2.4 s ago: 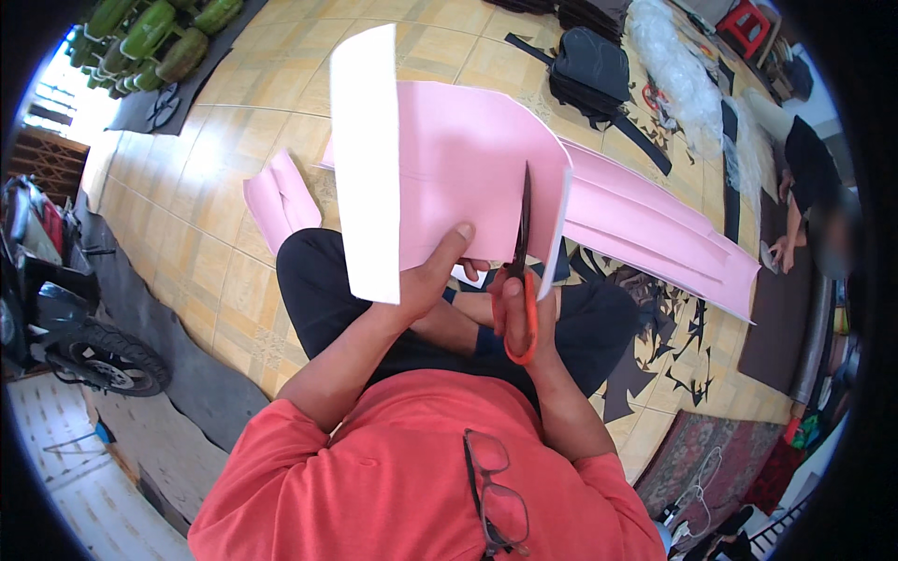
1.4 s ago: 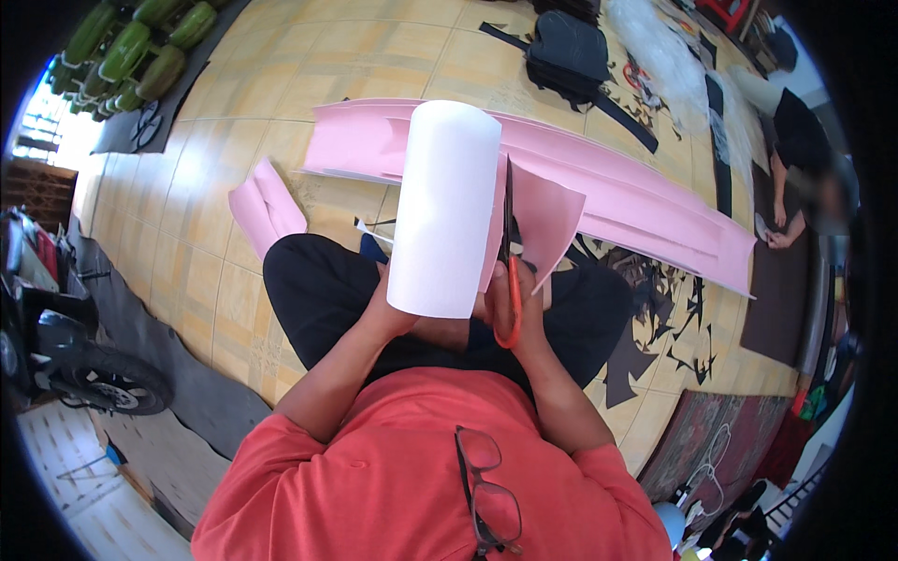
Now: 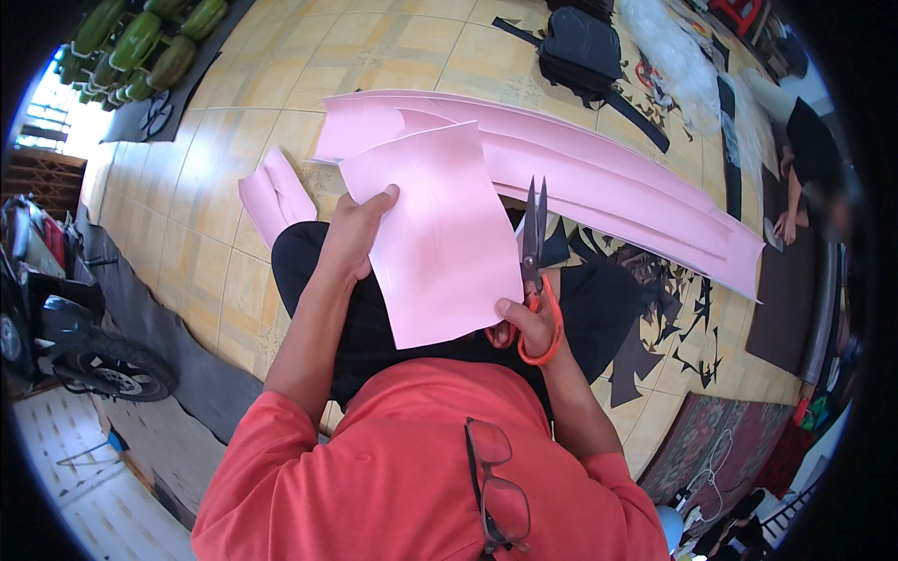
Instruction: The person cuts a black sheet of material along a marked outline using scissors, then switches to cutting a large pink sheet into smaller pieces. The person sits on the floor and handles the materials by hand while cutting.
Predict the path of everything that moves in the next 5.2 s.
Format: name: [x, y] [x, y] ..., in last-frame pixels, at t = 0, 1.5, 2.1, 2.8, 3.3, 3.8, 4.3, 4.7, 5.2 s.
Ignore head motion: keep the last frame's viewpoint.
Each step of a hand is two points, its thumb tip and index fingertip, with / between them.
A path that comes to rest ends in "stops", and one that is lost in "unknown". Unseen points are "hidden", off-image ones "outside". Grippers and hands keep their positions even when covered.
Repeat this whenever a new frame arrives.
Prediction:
orange-handled scissors: [533, 273] [520, 300] [522, 263] [553, 253] [558, 241] [537, 253] [524, 259] [517, 273] [537, 256]
small pink sheet piece: [435, 236] [445, 247] [443, 269] [401, 291] [434, 264] [433, 203] [441, 202] [410, 194] [441, 232]
left hand: [395, 190]/[399, 187] [418, 208]/[420, 211] [427, 226]/[428, 225] [418, 248]/[420, 241] [414, 224]/[442, 228] [413, 223]/[408, 199] [401, 234]/[399, 213] [384, 211]/[375, 185] [410, 233]/[408, 208]
right hand: [509, 297]/[501, 293] [501, 297]/[505, 299] [507, 266]/[505, 273] [544, 270]/[530, 283] [523, 255]/[519, 250] [512, 257]/[507, 261] [503, 269]/[515, 265] [507, 279]/[512, 306] [512, 266]/[501, 273]

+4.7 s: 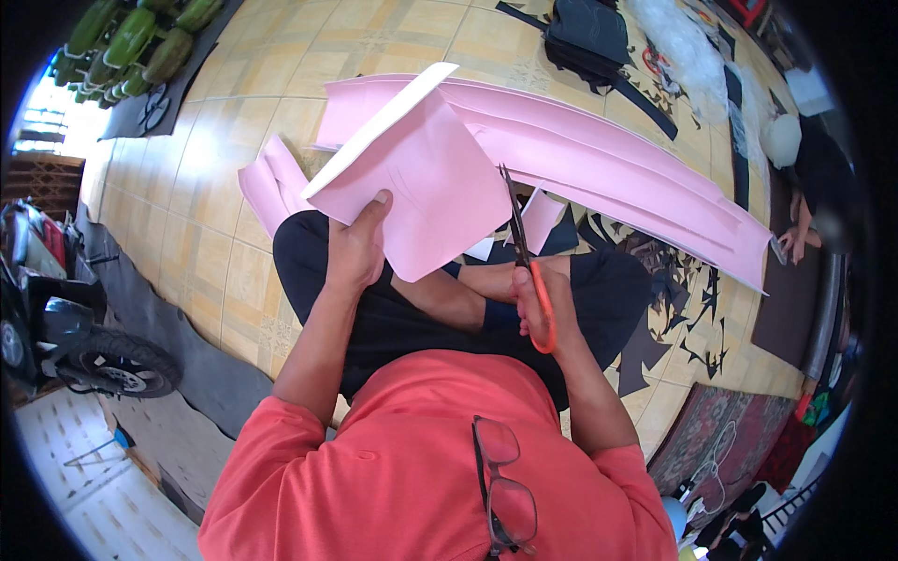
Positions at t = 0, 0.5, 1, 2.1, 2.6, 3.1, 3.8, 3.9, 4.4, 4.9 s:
orange-handled scissors: [526, 261] [547, 243] [539, 262] [523, 279] [522, 281] [529, 283] [526, 220] [526, 221] [529, 249] [532, 256]
small pink sheet piece: [414, 180] [447, 218] [441, 216] [432, 215] [431, 218] [448, 235] [470, 248] [469, 245] [451, 257] [437, 271]
left hand: [387, 198]/[378, 171] [415, 220]/[412, 194] [384, 172]/[393, 168] [369, 161]/[377, 155] [371, 162]/[380, 157] [398, 187]/[406, 182] [425, 218]/[431, 218] [424, 218]/[430, 220] [415, 224]/[418, 229] [414, 231]/[416, 235]
right hand: [517, 268]/[521, 295] [521, 254]/[510, 261] [508, 285]/[508, 283] [508, 301]/[517, 287] [508, 302]/[515, 295] [502, 296]/[502, 286] [502, 276]/[500, 273] [499, 276]/[498, 275] [517, 267]/[524, 258] [522, 279]/[530, 267]

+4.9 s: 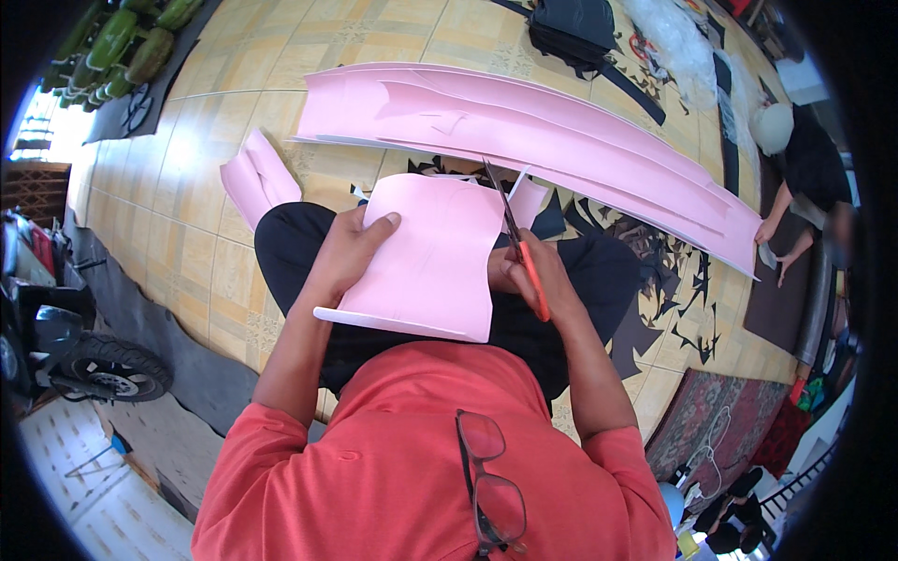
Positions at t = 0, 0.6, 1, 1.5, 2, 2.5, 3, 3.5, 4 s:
orange-handled scissors: [518, 243] [519, 228] [515, 183] [462, 163] [427, 142] [495, 199] [499, 225] [498, 232] [497, 235]
small pink sheet piece: [421, 259] [413, 223] [383, 221] [420, 248] [355, 249] [211, 162] [263, 180] [262, 180] [251, 174]
left hand: [396, 219]/[399, 223] [364, 199]/[362, 186] [310, 210]/[303, 192] [399, 230]/[419, 228] [291, 237]/[325, 213] [227, 204]/[222, 189] [285, 215]/[285, 209] [283, 213]/[286, 208] [269, 209]/[274, 218]
right hand: [508, 266]/[516, 253] [501, 246]/[481, 244] [494, 225]/[485, 190] [459, 200]/[434, 169] [414, 176]/[402, 160] [474, 211]/[472, 211] [483, 239]/[484, 242] [484, 246]/[484, 248] [478, 243]/[477, 249]

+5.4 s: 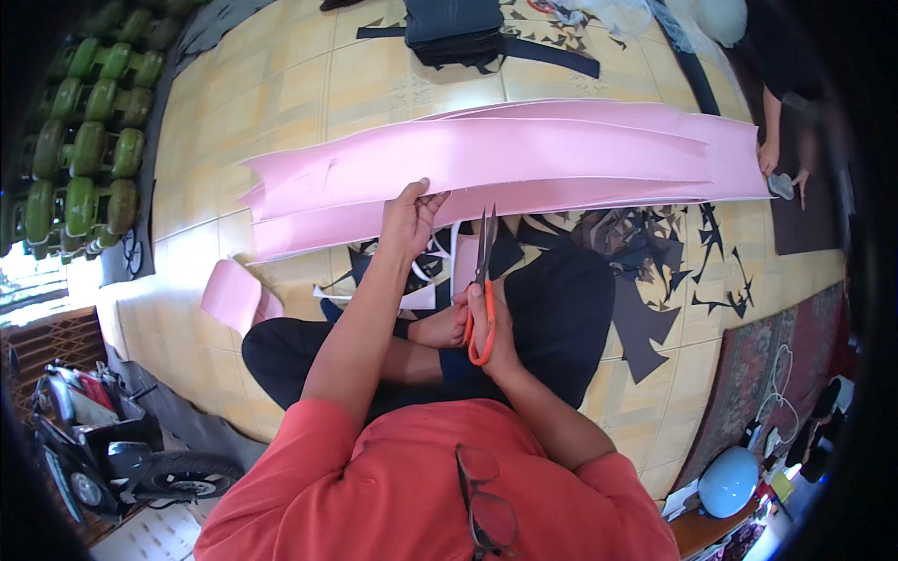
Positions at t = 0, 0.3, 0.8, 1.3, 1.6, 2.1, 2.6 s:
orange-handled scissors: [481, 282] [456, 276] [445, 275] [446, 272] [445, 272] [429, 260] [415, 295]
long pink sheet strip: [491, 151] [463, 169] [461, 193] [464, 201] [455, 196] [438, 204] [420, 216]
left hand: [426, 179]/[431, 175] [399, 203]/[397, 193] [405, 232]/[403, 215] [408, 239]/[409, 229] [398, 243]/[399, 233] [372, 262]/[375, 243] [334, 274]/[340, 251]
right hand: [476, 286]/[457, 301] [442, 282]/[440, 295] [430, 281]/[431, 292] [439, 276]/[428, 299] [440, 277]/[429, 299] [428, 267]/[419, 290] [418, 296]/[401, 311]

